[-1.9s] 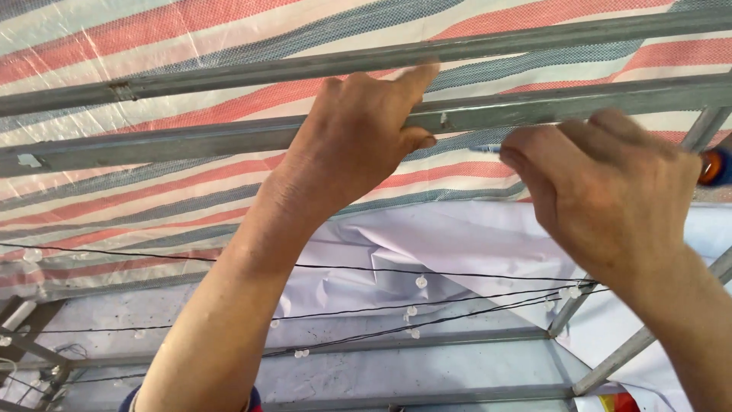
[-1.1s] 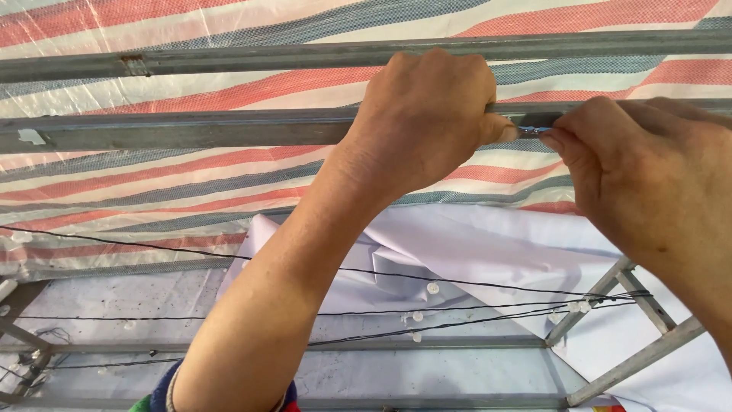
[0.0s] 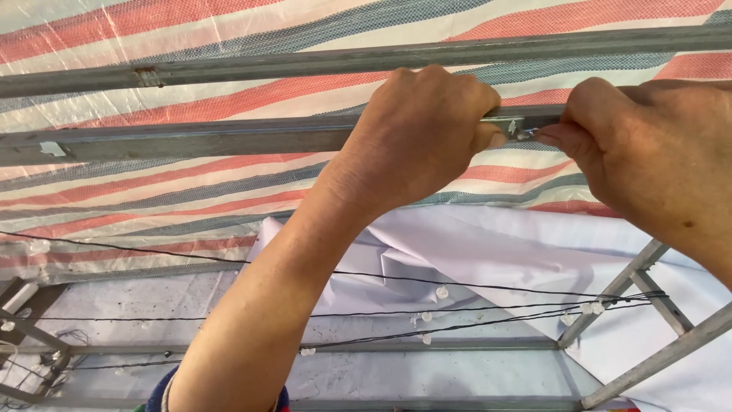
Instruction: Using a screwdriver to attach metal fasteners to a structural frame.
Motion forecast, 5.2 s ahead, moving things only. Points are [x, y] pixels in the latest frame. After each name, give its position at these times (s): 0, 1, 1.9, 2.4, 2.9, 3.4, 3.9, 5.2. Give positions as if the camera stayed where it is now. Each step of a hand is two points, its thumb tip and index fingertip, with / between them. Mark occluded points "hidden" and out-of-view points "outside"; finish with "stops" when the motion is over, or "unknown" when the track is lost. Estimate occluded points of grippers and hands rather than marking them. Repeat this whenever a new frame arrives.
screwdriver with blue and orange handle: [526, 135] [712, 169] [638, 215] [549, 314] [496, 372] [484, 353] [427, 304] [416, 294]
left hand: [496, 130]/[464, 133] [505, 120]/[465, 121] [495, 110]/[483, 126] [491, 184]/[468, 199] [453, 325]/[447, 330] [475, 328]/[474, 312] [447, 338]/[448, 315] [439, 327]/[432, 306]
right hand: [563, 115]/[593, 130] [531, 118]/[553, 134] [514, 148]/[514, 142] [479, 217]/[466, 219] [493, 333]/[474, 322] [506, 329]/[491, 322] [510, 161]/[508, 153] [474, 229]/[460, 214]

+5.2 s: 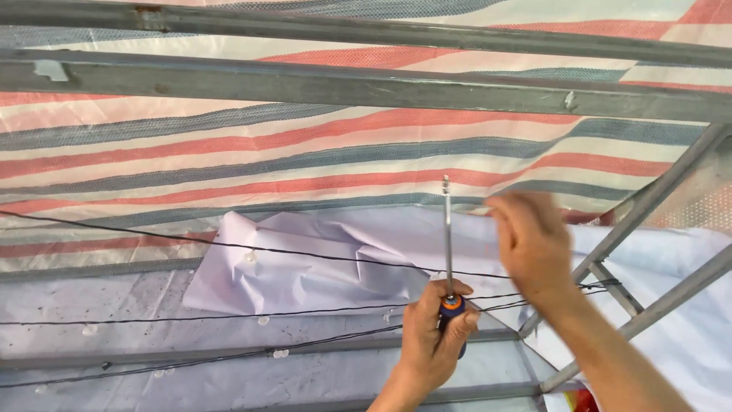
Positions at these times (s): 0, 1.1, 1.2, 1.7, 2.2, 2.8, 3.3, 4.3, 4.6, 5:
screwdriver with blue and orange handle: [450, 280] [460, 283] [460, 283] [458, 283] [456, 281] [458, 280] [457, 279] [457, 278] [460, 277] [465, 276]
right hand: [501, 216]/[491, 201] [587, 99]/[602, 107] [640, 84]/[615, 94] [588, 91]/[604, 106] [589, 103]/[608, 100] [612, 86]/[616, 99] [618, 116]/[638, 112] [576, 87]/[584, 80] [585, 104]/[603, 101] [612, 87]/[616, 96]

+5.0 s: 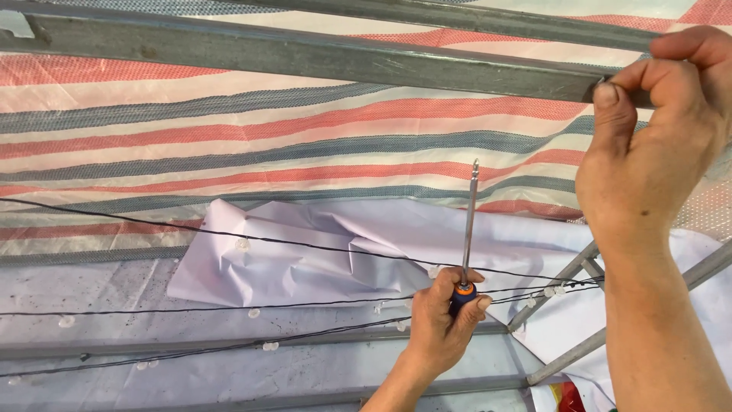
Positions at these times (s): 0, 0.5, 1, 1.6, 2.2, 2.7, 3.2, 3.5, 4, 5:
right hand: [616, 83]/[622, 91] [610, 112]/[640, 79] [626, 87]/[636, 85] [574, 131]/[572, 137] [642, 68]/[646, 43] [648, 81]/[612, 69] [641, 82]/[604, 60] [624, 77]/[582, 59] [643, 82]/[574, 63] [639, 91]/[636, 89]

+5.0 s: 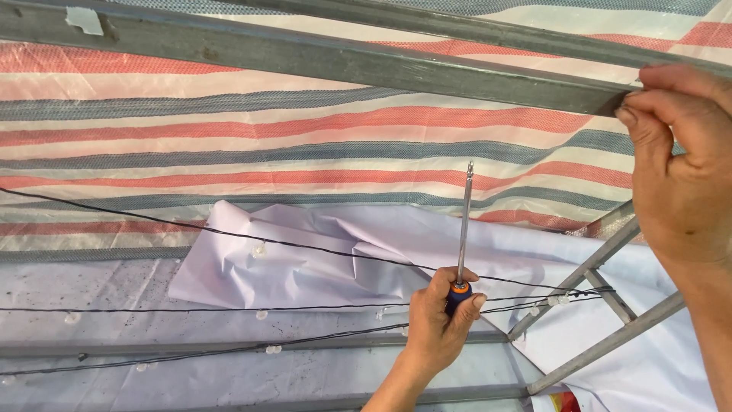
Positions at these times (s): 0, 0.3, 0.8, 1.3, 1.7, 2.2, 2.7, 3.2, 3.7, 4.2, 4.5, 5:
screwdriver with blue and orange handle: [461, 264] [461, 265] [462, 266] [462, 266] [462, 265] [459, 265] [454, 266] [459, 266] [453, 265] [460, 264] [464, 270] [475, 274]
left hand: [485, 295]/[473, 283] [487, 296]/[473, 284] [486, 297]/[475, 284] [486, 297]/[474, 283] [487, 297]/[473, 282] [485, 298]/[472, 282] [481, 297]/[466, 283] [484, 296]/[470, 281] [479, 295]/[466, 281] [483, 296]/[469, 280] [486, 300]/[473, 284] [497, 305]/[483, 289]
right hand: [638, 103]/[635, 101] [633, 102]/[643, 96] [610, 111]/[639, 82] [630, 103]/[638, 111] [624, 78]/[629, 100] [606, 92]/[614, 100] [650, 94]/[660, 102] [624, 109]/[655, 81] [646, 93]/[660, 103] [551, 157]/[555, 152] [543, 216]/[571, 225] [594, 234]/[569, 234]

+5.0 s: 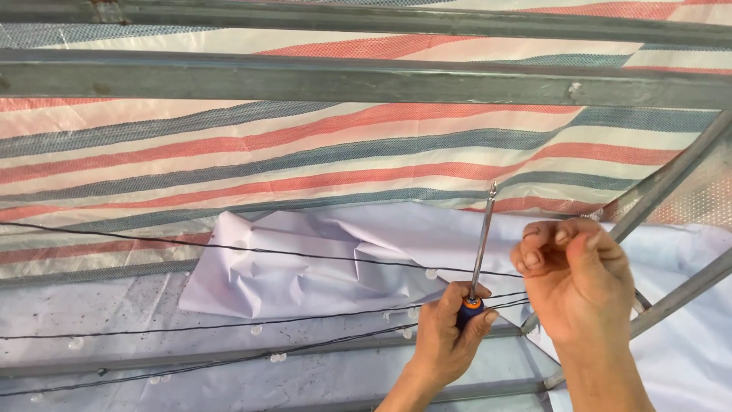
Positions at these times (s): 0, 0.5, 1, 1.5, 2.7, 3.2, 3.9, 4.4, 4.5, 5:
screwdriver with blue and orange handle: [475, 280] [506, 295] [597, 268] [585, 266] [605, 262] [620, 205] [664, 188] [666, 200] [668, 206] [617, 270]
left hand: [499, 313]/[484, 296] [517, 330]/[507, 307] [586, 107]/[621, 79] [573, 80]/[538, 97] [567, 57]/[607, 66] [591, 57]/[624, 70] [620, 68]/[638, 79] [607, 79]/[645, 78] [602, 99]/[649, 75] [621, 61]/[649, 63]
right hand: [593, 239]/[566, 239] [526, 291]/[505, 281] [591, 276]/[562, 280] [580, 275]/[553, 278] [577, 260]/[561, 259] [637, 211]/[635, 202] [668, 193]/[670, 182] [675, 204]/[670, 197] [675, 210]/[664, 201] [611, 275]/[591, 275]

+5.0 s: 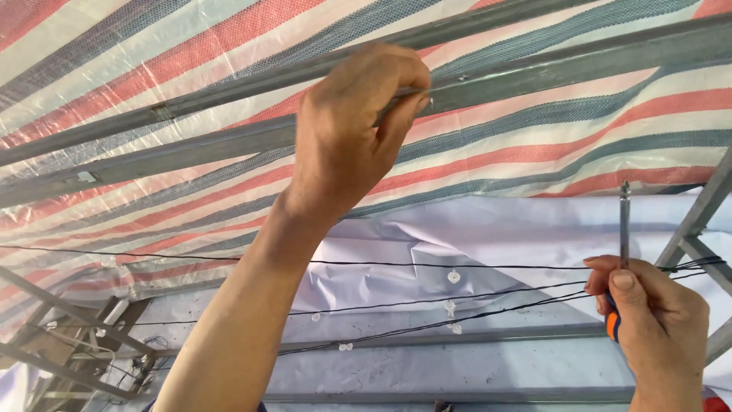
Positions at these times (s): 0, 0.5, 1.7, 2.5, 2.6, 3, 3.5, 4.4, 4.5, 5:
screwdriver with blue and orange handle: [624, 263] [592, 264] [599, 265] [591, 261] [592, 260] [573, 254] [575, 262] [596, 259] stops
left hand: [422, 90]/[421, 97] [458, 83]/[434, 30] [431, 110]/[428, 121] [403, 106]/[426, 83] [407, 106]/[409, 104] [404, 91]/[386, 116] [358, 112]/[356, 129] [399, 105]/[403, 99] [392, 101]/[399, 114] [380, 89]/[392, 80]
right hand: [612, 269]/[594, 269] [582, 277]/[566, 270] [585, 275]/[571, 269] [579, 269]/[565, 267] [578, 270]/[562, 265] [566, 273]/[549, 265] [565, 271]/[544, 265] [582, 270]/[564, 269] stops

